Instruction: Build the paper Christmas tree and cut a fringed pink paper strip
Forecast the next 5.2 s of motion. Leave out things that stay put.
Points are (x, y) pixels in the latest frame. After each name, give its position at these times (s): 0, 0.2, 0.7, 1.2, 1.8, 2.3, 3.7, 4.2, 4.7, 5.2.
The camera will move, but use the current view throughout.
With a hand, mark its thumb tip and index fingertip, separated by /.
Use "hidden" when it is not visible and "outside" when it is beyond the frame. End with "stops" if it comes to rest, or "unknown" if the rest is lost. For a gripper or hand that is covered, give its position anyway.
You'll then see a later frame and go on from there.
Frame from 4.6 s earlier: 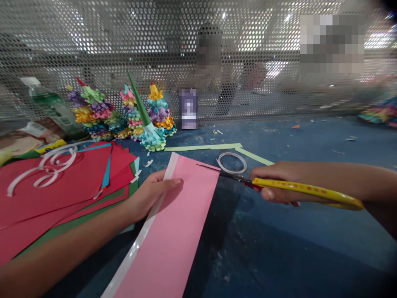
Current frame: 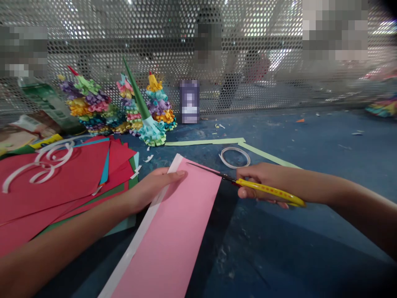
pink paper strip with white taped edge: (171, 230) (169, 230) (168, 231) (163, 229) (171, 221) (174, 226) (172, 221) (152, 238) (114, 219) (171, 241)
scissors with yellow and red handles: (242, 182) (241, 183) (238, 183) (237, 177) (245, 169) (247, 167) (244, 166) (236, 177) (256, 158) (257, 160)
left hand: (188, 171)/(184, 183) (186, 170)/(183, 179) (187, 171)/(185, 179) (181, 137)/(186, 138) (191, 122)/(187, 108) (189, 114)/(187, 98) (190, 115)/(190, 106) (189, 156)/(185, 167) (154, 132)/(154, 140) (195, 160)/(187, 171)
right hand: (240, 200)/(252, 194) (240, 200)/(253, 194) (236, 200)/(247, 195) (230, 192)/(240, 186) (239, 181)/(250, 179) (239, 180)/(252, 179) (239, 178)/(249, 178) (226, 191)/(239, 185) (261, 164)/(250, 181) (226, 181)/(235, 180)

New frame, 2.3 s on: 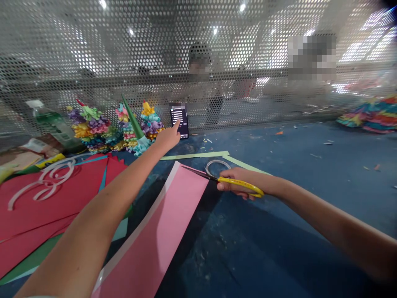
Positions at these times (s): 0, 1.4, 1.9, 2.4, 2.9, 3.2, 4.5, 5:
pink paper strip with white taped edge: (159, 233) (158, 229) (139, 245) (107, 229) (152, 243) (157, 236) (152, 242) (153, 242)
scissors with yellow and red handles: (222, 180) (220, 179) (214, 188) (225, 172) (222, 175) (236, 164) (234, 194) hidden
left hand: (179, 133)/(177, 120) (178, 135)/(178, 127) (173, 172)/(171, 181) (144, 154)/(145, 160) (173, 176)/(170, 184) (181, 191)/(179, 195) (163, 207)/(159, 218) (165, 208)/(160, 219)
right hand: (214, 191)/(228, 189) (215, 189)/(227, 189) (204, 201)/(218, 195) (225, 177)/(224, 192) (198, 192)/(208, 191) (206, 178)/(219, 175) (228, 212)/(234, 200) unknown

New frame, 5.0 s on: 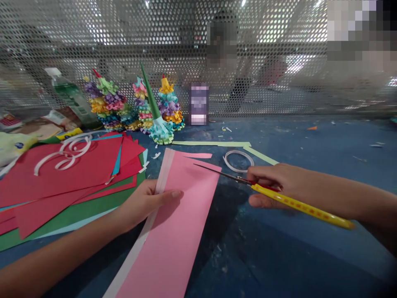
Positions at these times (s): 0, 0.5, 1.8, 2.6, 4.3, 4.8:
pink paper strip with white taped edge: (170, 225) (169, 224) (166, 234) (160, 235) (148, 226) (148, 228)
scissors with yellow and red handles: hidden hidden (245, 187) (239, 191) (258, 197) (263, 206)
left hand: (184, 193)/(177, 203) (183, 191)/(178, 201) (186, 193)/(175, 207) (184, 194)/(175, 208) (161, 172)/(161, 178) (158, 187)/(154, 196)

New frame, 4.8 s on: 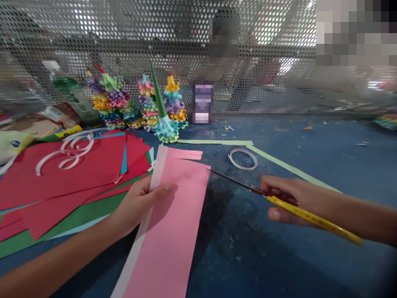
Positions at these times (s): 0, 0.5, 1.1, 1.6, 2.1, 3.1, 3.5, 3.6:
scissors with yellow and red handles: (273, 199) (262, 192) (257, 185) (255, 184) (251, 185) (242, 183) (230, 179) (229, 178)
right hand: (267, 218)/(274, 205) (254, 213)/(263, 200) (250, 205)/(263, 191) (249, 206)/(263, 191) (244, 205)/(255, 194) (233, 201)/(248, 190) (220, 194)/(240, 184) (219, 195)/(242, 181)

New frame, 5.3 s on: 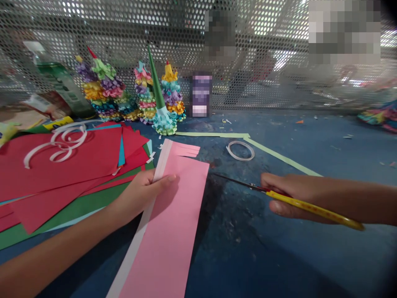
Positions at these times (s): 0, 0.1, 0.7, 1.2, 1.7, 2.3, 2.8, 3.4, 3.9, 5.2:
pink paper strip with white taped edge: (167, 220) (168, 222) (161, 222) (162, 221) (162, 218) (160, 216) (159, 216) (157, 217) (157, 217) (157, 213)
scissors with yellow and red handles: hidden (268, 191) (250, 181) (249, 180) (248, 178) (249, 176) (238, 177) (236, 179) (229, 180) hidden

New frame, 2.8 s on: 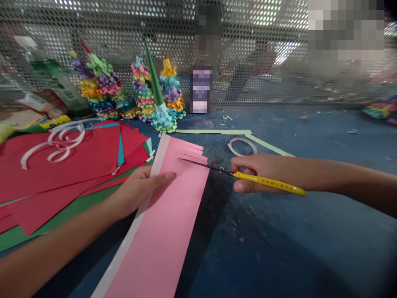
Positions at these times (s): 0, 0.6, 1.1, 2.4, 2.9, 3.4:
scissors with yellow and red handles: (241, 175) (239, 177) (232, 178) hidden (262, 189) (257, 183)
left hand: (177, 176)/(174, 183) (179, 176)/(177, 182) (180, 179)/(177, 187) (181, 178)/(173, 188) (181, 180)/(173, 191) (179, 177)/(167, 190)
right hand: (234, 190)/(245, 182) (230, 194)/(248, 184) (225, 196)/(239, 187) unknown

